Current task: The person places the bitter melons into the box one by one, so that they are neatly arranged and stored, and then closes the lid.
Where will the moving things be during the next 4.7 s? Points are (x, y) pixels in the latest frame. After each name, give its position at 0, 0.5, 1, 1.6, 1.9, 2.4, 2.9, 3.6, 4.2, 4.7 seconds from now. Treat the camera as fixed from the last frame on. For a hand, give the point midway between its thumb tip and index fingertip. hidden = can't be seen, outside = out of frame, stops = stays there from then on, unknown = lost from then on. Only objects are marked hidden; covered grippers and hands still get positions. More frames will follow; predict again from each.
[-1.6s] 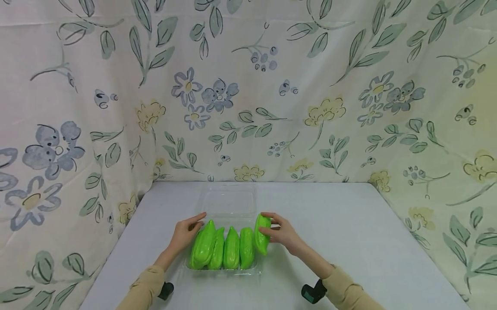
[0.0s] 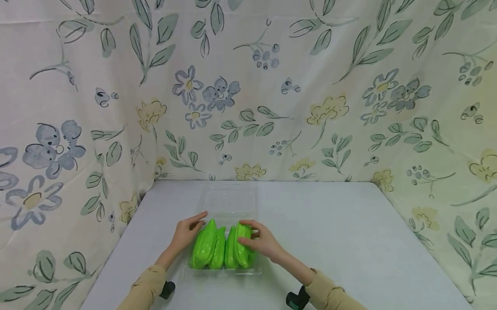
clear plastic clamshell box: (227, 240) (227, 240) (227, 240) (227, 240) (227, 240) (227, 240) (227, 240) (226, 238) (234, 231) (238, 236)
left hand: (204, 219) (204, 219) (204, 218) (204, 219) (204, 219) (204, 219) (193, 212) (195, 209) (202, 206) (208, 213)
right hand: (238, 232) (236, 234) (236, 237) (237, 236) (238, 237) (238, 237) (247, 226) (259, 207) (265, 207) (268, 234)

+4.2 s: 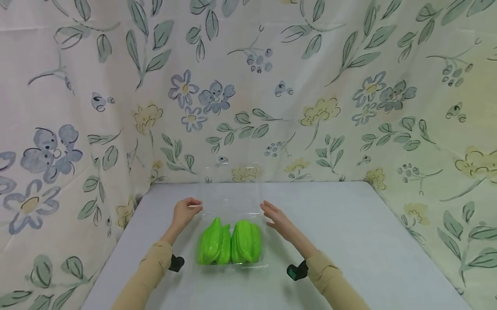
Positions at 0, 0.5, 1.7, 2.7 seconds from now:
clear plastic clamshell box: (231, 232) (235, 237) (237, 245) (251, 215)
left hand: (199, 208) (205, 214) (197, 247) (222, 235)
right hand: (261, 207) (265, 233) (275, 241) (281, 236)

